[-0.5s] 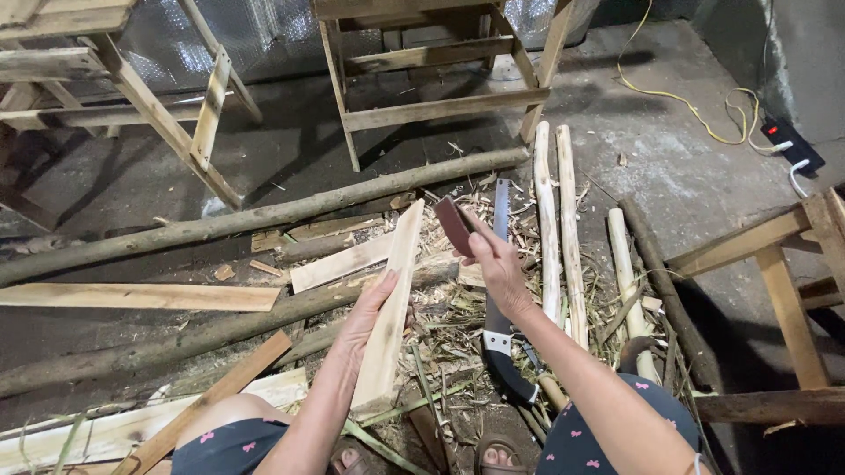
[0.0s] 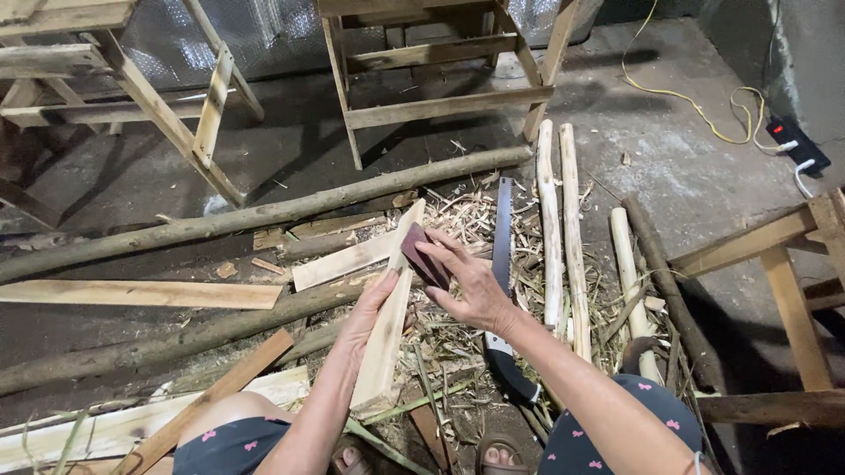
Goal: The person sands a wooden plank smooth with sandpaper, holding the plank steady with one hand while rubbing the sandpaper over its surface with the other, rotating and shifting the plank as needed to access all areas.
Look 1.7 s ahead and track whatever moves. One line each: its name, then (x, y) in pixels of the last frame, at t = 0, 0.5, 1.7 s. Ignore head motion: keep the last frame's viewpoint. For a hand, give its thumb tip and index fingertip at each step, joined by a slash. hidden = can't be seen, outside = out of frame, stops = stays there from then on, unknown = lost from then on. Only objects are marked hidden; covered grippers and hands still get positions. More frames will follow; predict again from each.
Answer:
pale wooden plank: (391, 306) (394, 311) (403, 324)
reddish-brown folded sandpaper: (425, 255) (425, 254) (449, 222)
left hand: (396, 273)/(401, 266) (398, 284)/(400, 273) (411, 298)/(412, 283)
right hand: (425, 288)/(414, 245) (436, 273)/(415, 237) (467, 240)/(449, 208)

